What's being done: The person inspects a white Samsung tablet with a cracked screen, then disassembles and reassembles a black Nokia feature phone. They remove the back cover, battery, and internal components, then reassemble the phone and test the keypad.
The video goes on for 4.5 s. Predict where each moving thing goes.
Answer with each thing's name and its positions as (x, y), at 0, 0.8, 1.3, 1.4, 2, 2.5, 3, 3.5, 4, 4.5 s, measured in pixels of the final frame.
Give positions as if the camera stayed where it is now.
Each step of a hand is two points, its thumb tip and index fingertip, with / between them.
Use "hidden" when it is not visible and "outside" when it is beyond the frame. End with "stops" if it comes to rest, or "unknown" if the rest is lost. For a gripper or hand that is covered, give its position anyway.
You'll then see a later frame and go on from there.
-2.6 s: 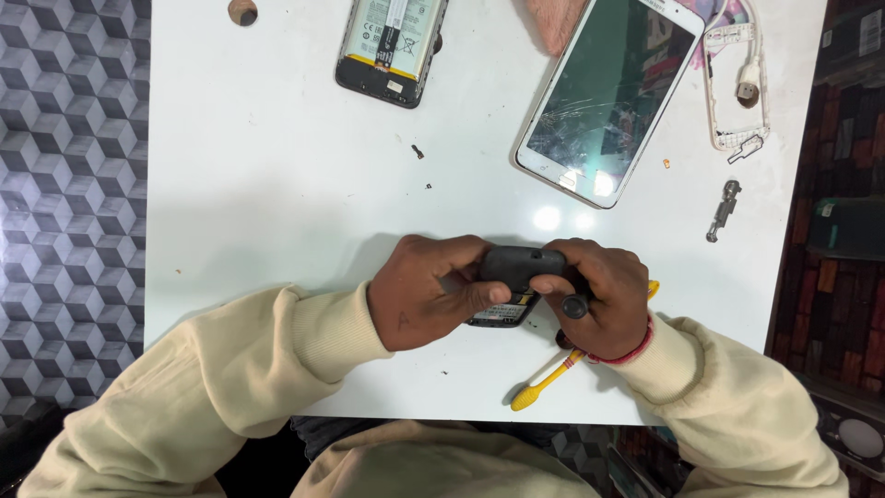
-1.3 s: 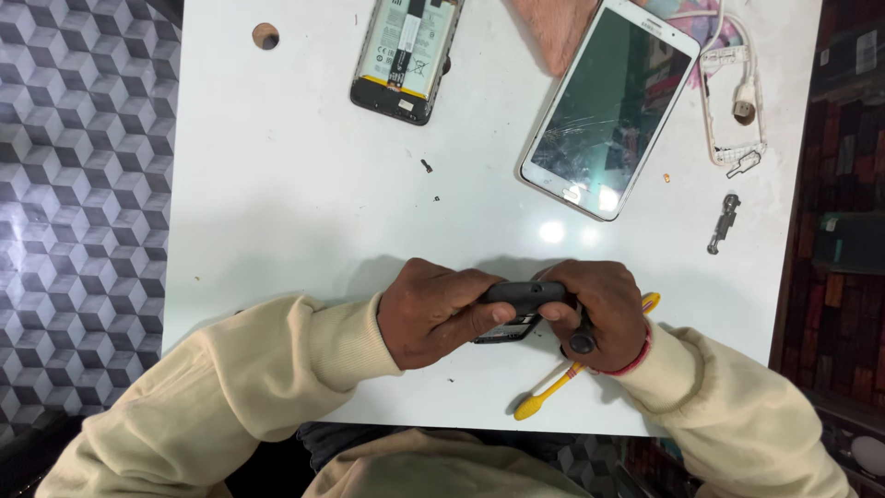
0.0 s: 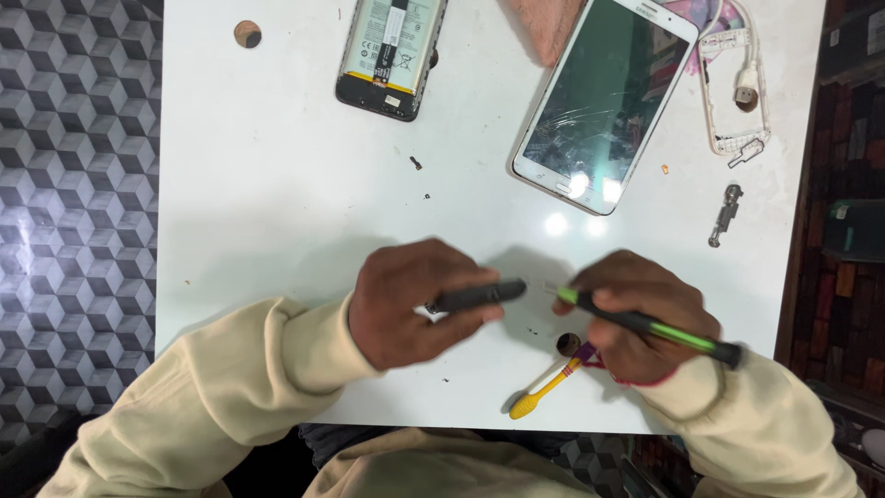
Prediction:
small black phone: (473, 296) (483, 306) (480, 302) (479, 303) (478, 281) (469, 278) (455, 269) (454, 256) (496, 272) (485, 251)
green and black screwdriver: (643, 324) (612, 407) (573, 405) (588, 404) (591, 423) (539, 419) (526, 400) (540, 399) (563, 309) (532, 297)
left hand: (495, 313)/(486, 273) (503, 328)/(498, 290) (501, 325)/(498, 279) (502, 324)/(497, 284) (499, 324)/(511, 315) (507, 339)/(505, 308) (495, 317)/(489, 295) (480, 295)/(473, 279) (452, 310)/(448, 323) (409, 235)/(441, 219)
right hand: (583, 327)/(597, 292) (562, 397)/(588, 363) (532, 382)/(557, 367) (540, 386)/(568, 366) (552, 426)/(579, 391) (516, 390)/(530, 388) (502, 363)/(501, 374) (506, 391)/(529, 366) (528, 292)/(540, 275) (502, 295)/(506, 265)

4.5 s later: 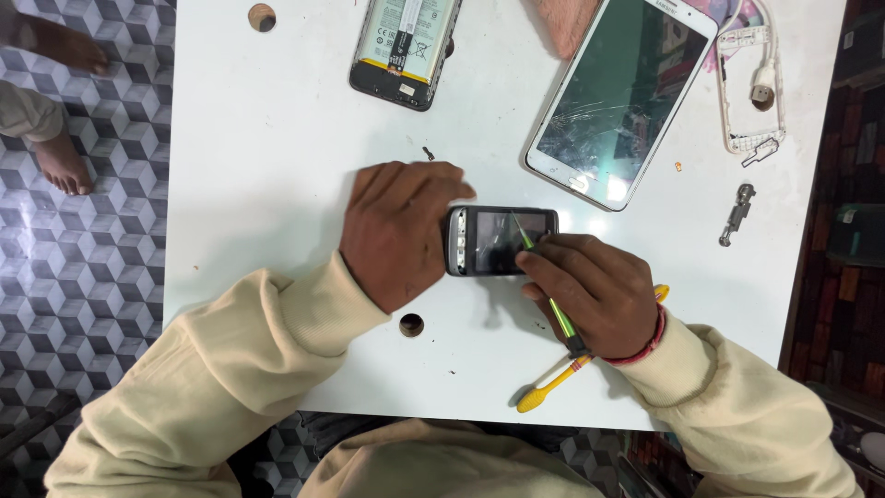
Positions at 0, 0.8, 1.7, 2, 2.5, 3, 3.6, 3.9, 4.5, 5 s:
small black phone: (502, 241) (484, 248) (484, 244) (484, 246) (485, 227) (507, 237) (507, 239) (505, 237) (503, 240) (499, 244)
green and black screwdriver: (548, 288) (539, 325) (535, 313) (532, 310) (541, 301) (565, 340) (560, 346) (540, 357) (520, 350) (517, 348)
left hand: (427, 223)/(460, 207) (458, 206)/(463, 175) (454, 194)/(450, 189) (478, 243)/(463, 186) (463, 229)/(447, 204) (449, 241)/(466, 243) (443, 227)/(495, 188) (441, 233)/(492, 208) (438, 242)/(484, 226) (434, 251)/(473, 233)
right hand: (517, 285)/(522, 255) (508, 308)/(510, 286) (508, 300)/(511, 281) (521, 296)/(501, 284) (526, 291)/(520, 292) (521, 325)/(551, 309) (528, 327)/(547, 319) (508, 346)/(531, 328) (500, 331)/(518, 312) (498, 332)/(516, 311)

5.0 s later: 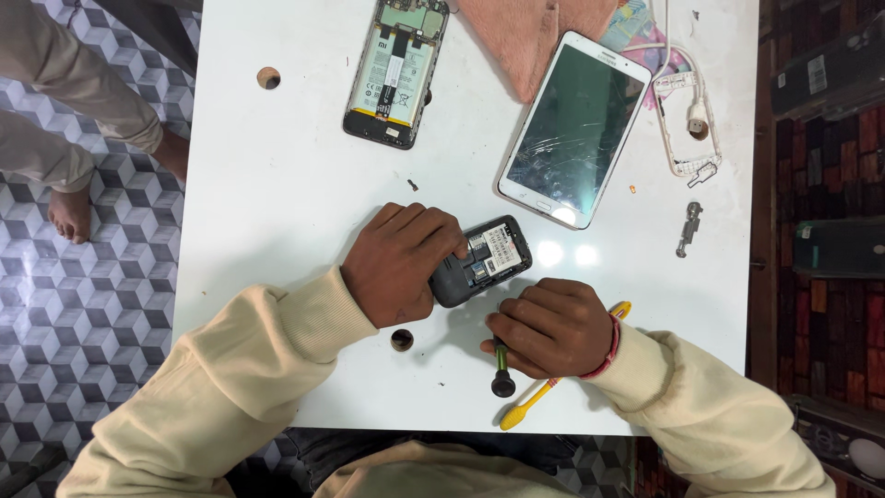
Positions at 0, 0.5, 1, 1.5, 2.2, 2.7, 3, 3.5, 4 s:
small black phone: (477, 260) (477, 262) (479, 256) (476, 245) (425, 226) (422, 218) (403, 218) (408, 222) (410, 219)
green and black screwdriver: (499, 354) (498, 354) (520, 327) (541, 302) (534, 306) (533, 304) (533, 309) (610, 230) (608, 217)
left hand: (419, 270)/(453, 251) (422, 274)/(452, 253) (418, 260)/(459, 236) (461, 277)/(462, 210) (402, 218)/(425, 210) (451, 271)/(437, 205) (401, 249)/(423, 215) (419, 245)/(434, 190) (418, 243)/(433, 198)
right hand: (481, 341)/(496, 320) (481, 340)/(492, 319) (503, 307)/(510, 303) (516, 290)/(525, 275) (509, 297)/(518, 280) (508, 295)/(517, 279) (510, 295)/(516, 287) (580, 224)/(597, 211) (576, 215)/(591, 203)

